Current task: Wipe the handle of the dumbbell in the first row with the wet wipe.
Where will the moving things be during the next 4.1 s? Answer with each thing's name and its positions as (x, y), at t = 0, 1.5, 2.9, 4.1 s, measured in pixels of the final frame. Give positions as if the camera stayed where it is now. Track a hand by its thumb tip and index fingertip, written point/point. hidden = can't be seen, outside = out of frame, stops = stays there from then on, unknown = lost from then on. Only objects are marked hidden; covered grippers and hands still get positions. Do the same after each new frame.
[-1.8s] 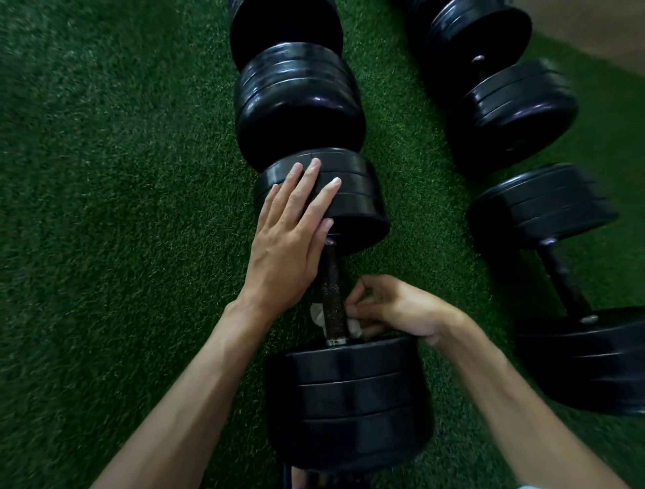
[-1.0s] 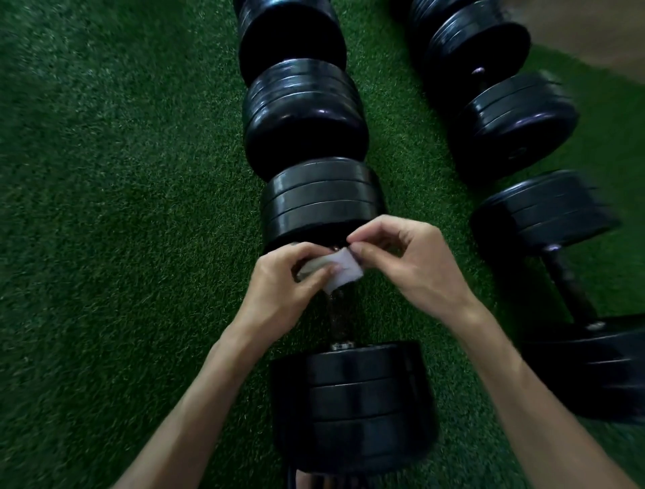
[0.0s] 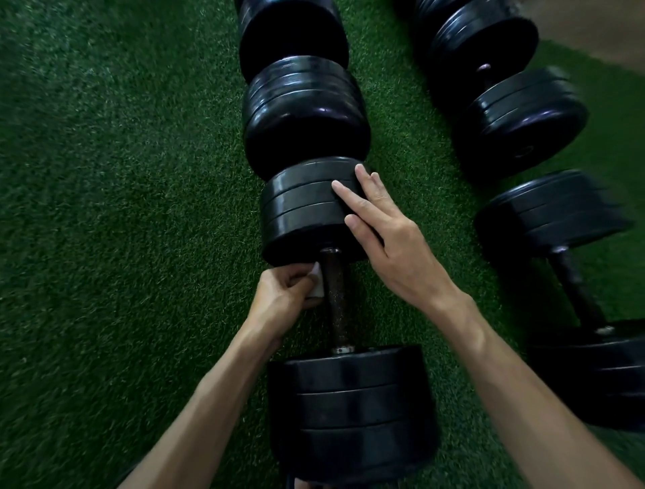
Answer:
white wet wipe: (315, 281) (315, 295) (320, 325) (318, 334)
left hand: (316, 272)/(324, 271) (315, 284)/(320, 290) (326, 315)/(323, 325) (325, 332)/(327, 336)

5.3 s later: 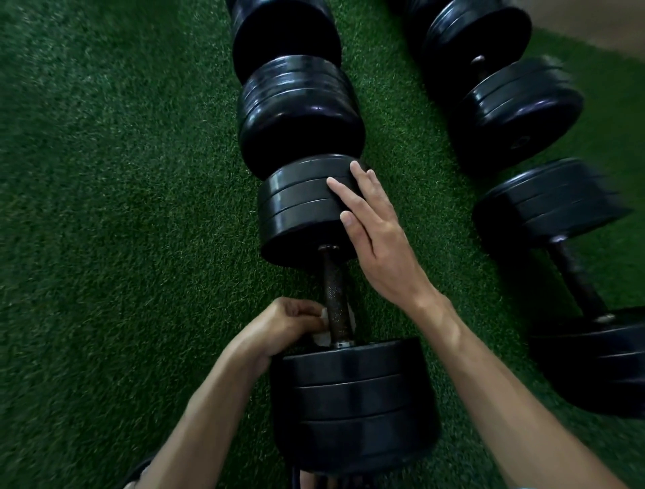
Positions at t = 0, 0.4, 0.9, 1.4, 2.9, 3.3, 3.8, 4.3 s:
white wet wipe: (326, 327) (317, 313) (348, 255) (345, 261) (355, 322) (348, 248) (337, 270) (344, 250)
left hand: (328, 327)/(334, 329) (328, 298)/(327, 308) (318, 244)/(321, 235) (316, 234)/(310, 190) (326, 235)/(310, 191) (322, 234)/(310, 191) (320, 233)/(311, 190) (314, 239)/(307, 198)
right hand: (346, 213)/(334, 181) (346, 230)/(340, 201) (358, 266)/(375, 267) (344, 272)/(337, 270) (352, 324)/(357, 326) (349, 257)/(353, 255) (343, 284)/(332, 279) (345, 253)/(346, 250)

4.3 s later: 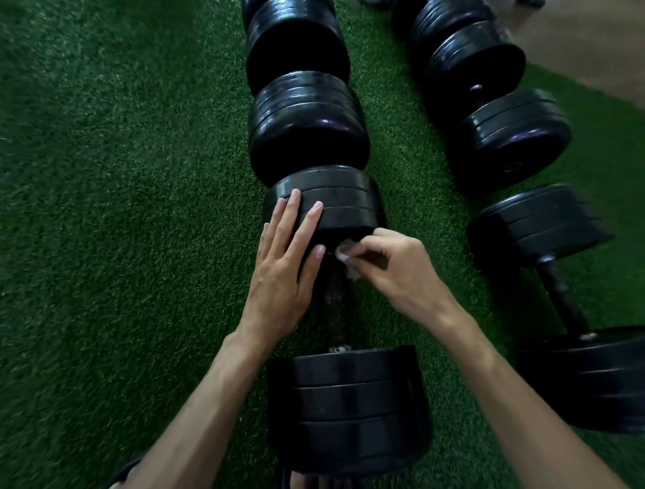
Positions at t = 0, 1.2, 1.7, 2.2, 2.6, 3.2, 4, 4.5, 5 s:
white wet wipe: (347, 257) (345, 285) (327, 264) (329, 334) (330, 281) (329, 281) (321, 280) (321, 315) (315, 277)
left hand: (319, 245)/(314, 205) (342, 283)/(334, 276) (328, 271)/(330, 256) (333, 342)/(338, 333) (334, 293)/(335, 284) (332, 284)/(335, 272) (317, 276)/(325, 269) (325, 317)/(329, 315) (315, 269)/(319, 267)
right hand: (348, 260)/(349, 257) (358, 272)/(356, 264) (371, 216)/(370, 209) (368, 210)/(368, 207) stops

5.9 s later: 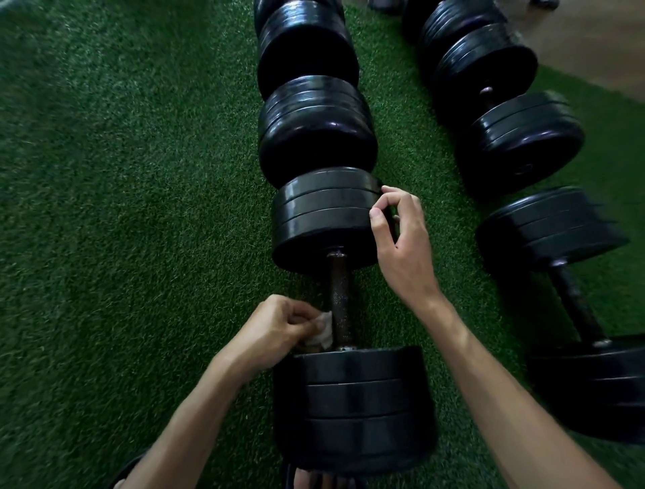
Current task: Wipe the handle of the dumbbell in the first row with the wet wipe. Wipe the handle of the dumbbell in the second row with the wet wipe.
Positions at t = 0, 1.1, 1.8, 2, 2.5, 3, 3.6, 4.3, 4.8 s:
white wet wipe: (319, 331) (314, 269) (306, 178) (297, 121) outside outside (335, 103) (321, 84) (319, 89)
left hand: (325, 323)/(327, 330) (310, 266)/(315, 258) (304, 169)/(303, 158) (268, 111)/(272, 98) unknown
right hand: (375, 212)/(372, 210) (327, 272)/(325, 246) (319, 169)/(317, 162) (320, 111)/(316, 98) outside outside (339, 99)/(343, 105) (323, 82)/(319, 84) (320, 85)/(320, 86)

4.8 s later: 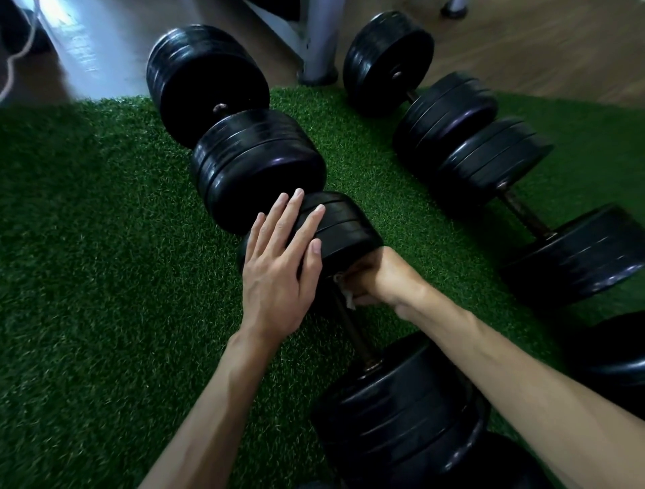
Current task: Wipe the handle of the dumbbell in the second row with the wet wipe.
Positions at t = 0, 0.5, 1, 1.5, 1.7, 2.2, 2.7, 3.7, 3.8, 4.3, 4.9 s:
white wet wipe: (345, 290) (343, 285) (342, 285) (345, 287) (342, 286) (335, 300) (335, 314) (321, 307) (322, 306) (318, 295) (321, 293)
left hand: (312, 236)/(315, 205) (311, 236)/(315, 206) (310, 237)/(314, 206) (313, 237)/(316, 207) (310, 238)/(313, 207) (319, 294)/(316, 279) (328, 311)/(323, 308) (315, 295)/(331, 307) (315, 294)/(330, 301) (320, 289)/(322, 288) (326, 293)/(327, 281)

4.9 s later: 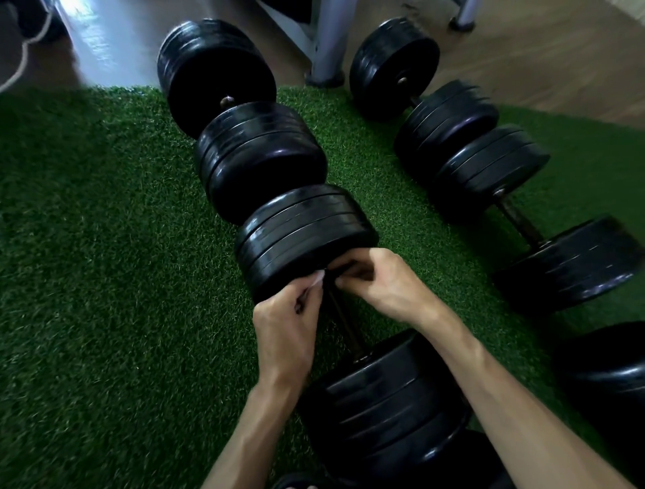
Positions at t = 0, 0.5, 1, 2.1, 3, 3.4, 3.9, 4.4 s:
white wet wipe: (314, 282) (358, 273) (323, 277) (352, 276) (355, 310) (346, 301) (335, 292) (334, 297)
left hand: (319, 282)/(321, 271) (302, 261)/(294, 243) (306, 264)/(285, 219) (306, 271)/(284, 231) (301, 259)/(291, 219) stops
right hand: (339, 284)/(330, 270) (361, 268)/(373, 272) (327, 280)/(322, 278) (350, 265)/(361, 269) (357, 302)/(354, 307) (354, 295)/(345, 298) (333, 281)/(329, 278) (339, 288)/(328, 286)

